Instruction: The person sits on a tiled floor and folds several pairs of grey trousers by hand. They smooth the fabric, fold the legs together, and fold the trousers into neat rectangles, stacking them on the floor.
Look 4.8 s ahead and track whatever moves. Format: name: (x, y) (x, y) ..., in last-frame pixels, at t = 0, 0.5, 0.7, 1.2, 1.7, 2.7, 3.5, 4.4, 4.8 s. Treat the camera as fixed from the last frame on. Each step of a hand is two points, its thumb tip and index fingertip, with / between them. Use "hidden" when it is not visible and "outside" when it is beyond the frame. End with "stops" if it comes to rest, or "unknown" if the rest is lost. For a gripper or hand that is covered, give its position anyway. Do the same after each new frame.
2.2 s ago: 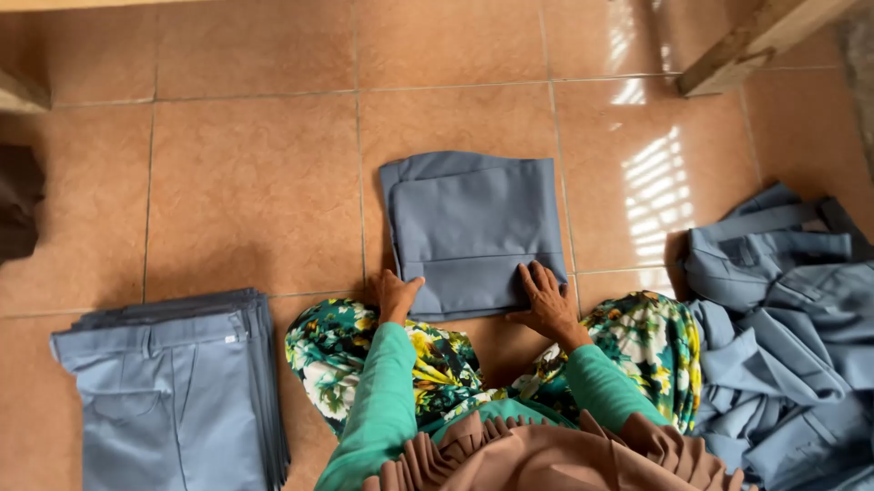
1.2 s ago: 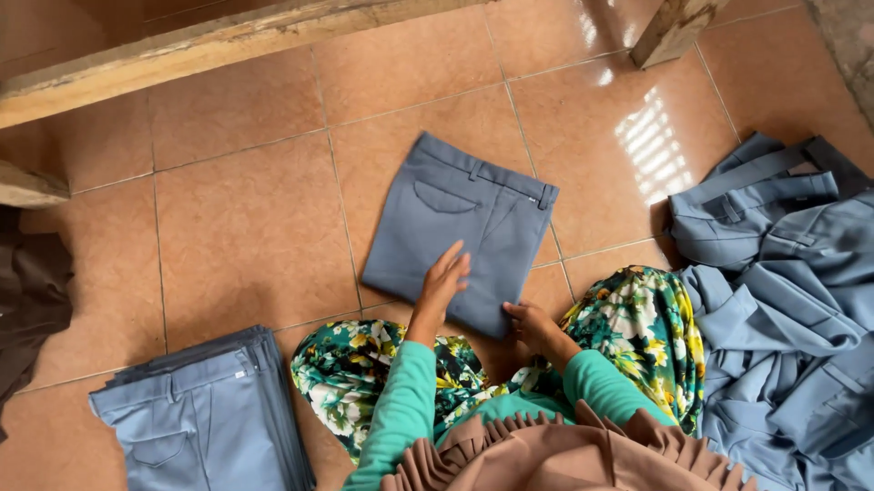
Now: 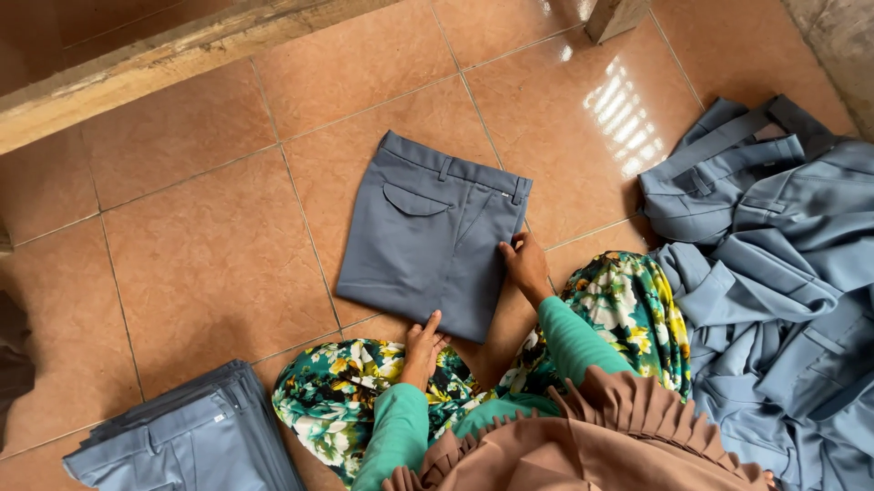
grey trousers: (434, 235) (443, 234) (439, 236) (416, 279) (89, 469) outside outside outside hidden
left hand: (441, 308)/(436, 317) (443, 310)/(437, 316) (442, 309)/(435, 315) (397, 330)/(394, 325) outside outside (288, 338)/(246, 326) (449, 272)/(414, 250) (630, 254)/(609, 213)
right hand: (501, 243)/(513, 239) (513, 245)/(519, 248) (505, 246)/(523, 248) (491, 235)/(496, 230) (195, 287)/(200, 261) (245, 388)/(241, 347) (304, 319)/(294, 284) (444, 267)/(451, 233) (622, 249)/(648, 222)

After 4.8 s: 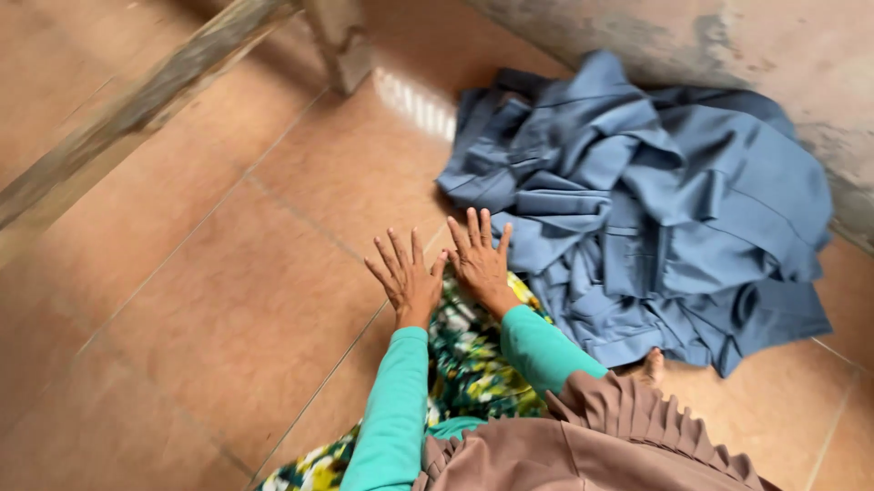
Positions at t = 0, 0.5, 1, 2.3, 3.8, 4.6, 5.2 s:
grey trousers: hidden (676, 228) (656, 219) (506, 284) (497, 277) (506, 284) (502, 283)
left hand: (445, 255)/(413, 231) (605, 271)/(597, 225) (585, 225)/(576, 239) (435, 259)/(427, 244) (425, 256)/(435, 184) (456, 280)/(439, 204) (422, 235)/(431, 226)
right hand: (445, 252)/(449, 219) (588, 271)/(619, 241) (576, 272)/(576, 240) (533, 174)/(533, 168) (450, 225)/(447, 224) (523, 239)/(509, 240) (525, 230)/(522, 213)

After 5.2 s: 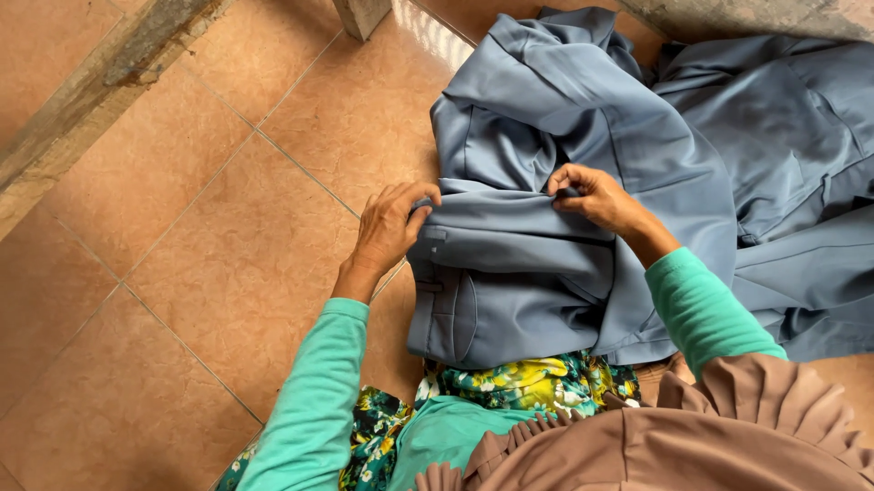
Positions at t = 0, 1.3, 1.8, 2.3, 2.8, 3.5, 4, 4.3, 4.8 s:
grey trousers: (516, 270) (252, 143) (338, 262) (292, 307) (282, 315) (211, 383) (208, 386) (168, 410) (132, 430)
left hand: (430, 213)/(439, 204) outside (203, 428)/(215, 421) (232, 392)/(278, 416) (246, 372)/(264, 376) (220, 427)/(245, 438) (227, 375)/(242, 369) (176, 407)/(193, 405) (95, 463)/(142, 472)
right hand: (551, 210)/(548, 190) (436, 95)/(436, 95) (388, 298)/(394, 296) (334, 337)/(341, 335) (361, 322)/(361, 324) (367, 294)/(370, 298) (373, 287)/(376, 286) (317, 265)/(312, 267) (262, 274)/(263, 285)

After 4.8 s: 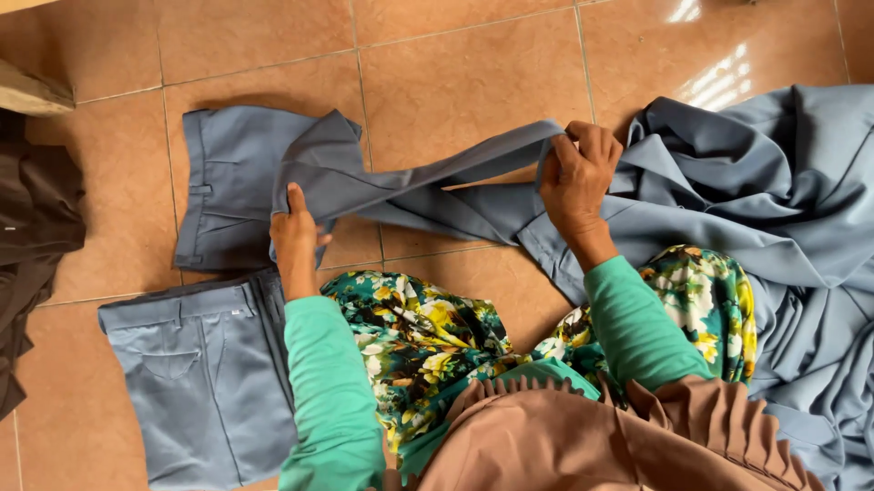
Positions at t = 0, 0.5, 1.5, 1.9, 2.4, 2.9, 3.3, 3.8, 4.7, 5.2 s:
grey trousers: (348, 184) (355, 192) (320, 181) (374, 136) (387, 190) (391, 191) (465, 187) (418, 184) (450, 182) (506, 163)
left hand: (293, 185)/(298, 218) (283, 204)/(290, 237) (226, 202)/(244, 223) (241, 183)/(242, 202) (372, 230)/(358, 250) (438, 226)/(427, 201) (537, 231)/(534, 201) (444, 196)/(469, 193) (464, 235)/(458, 203) (477, 199)/(500, 193)
right hand: (561, 146)/(556, 156) (506, 233)/(510, 232) (515, 172)/(511, 166) (608, 125)/(578, 125) (602, 242)/(591, 229) (575, 192)/(602, 178) (741, 163)/(730, 158) (491, 197)/(505, 146) (594, 179)/(608, 142) (512, 184)/(519, 141)

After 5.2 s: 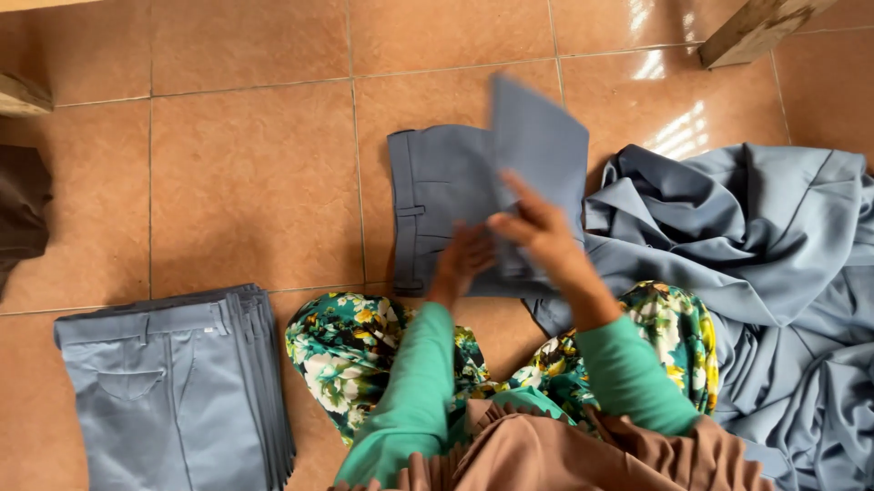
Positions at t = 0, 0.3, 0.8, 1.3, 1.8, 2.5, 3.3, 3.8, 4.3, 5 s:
grey trousers: (492, 198) (476, 214) (476, 221) (451, 256) (459, 222) (465, 229) (187, 293) (142, 437) (143, 435) (152, 423)
left hand: (462, 230)/(484, 226) (420, 246)/(414, 248) (419, 269)/(379, 252) (401, 283)/(408, 284) (494, 230)/(500, 218) (468, 283)/(451, 290) (196, 328)/(185, 312) outside outside (271, 309)/(226, 298)
right hand: (498, 219)/(506, 179) (500, 258)/(509, 230) (504, 309)/(517, 260) (518, 311)/(497, 279) (498, 296)/(493, 290) (507, 284)/(503, 286) (319, 148)/(314, 126) (232, 321)/(232, 292) (240, 313)/(238, 279) (308, 271)/(297, 236)

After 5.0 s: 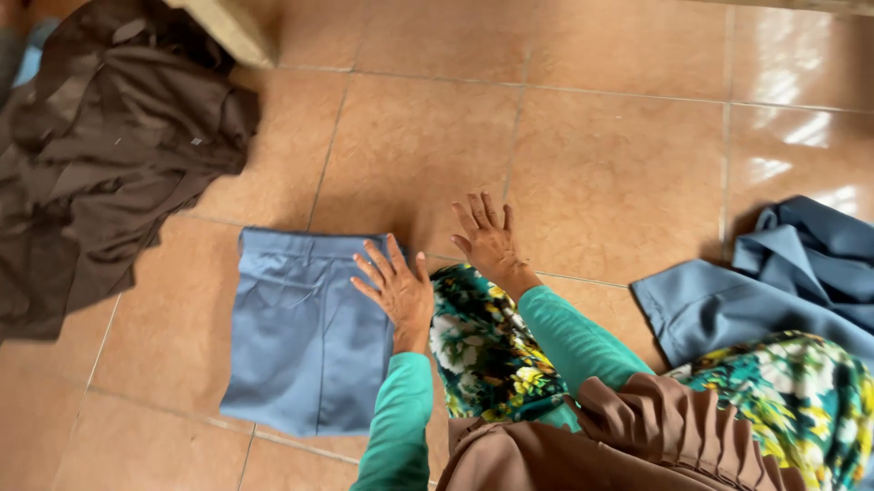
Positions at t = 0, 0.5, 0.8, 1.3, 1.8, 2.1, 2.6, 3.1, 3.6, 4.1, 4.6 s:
left hand: (419, 258)/(387, 238) (514, 226)/(493, 204) (614, 259)/(601, 233) (845, 392)/(872, 366) outside outside outside (840, 454)/(856, 430) outside (786, 312)/(733, 270) (725, 246)/(714, 207)
right hand: (451, 236)/(454, 202) (551, 228)/(567, 198) (673, 265)/(701, 246) outside outside outside outside outside outside (816, 343)/(824, 346) (863, 417)/(864, 408)

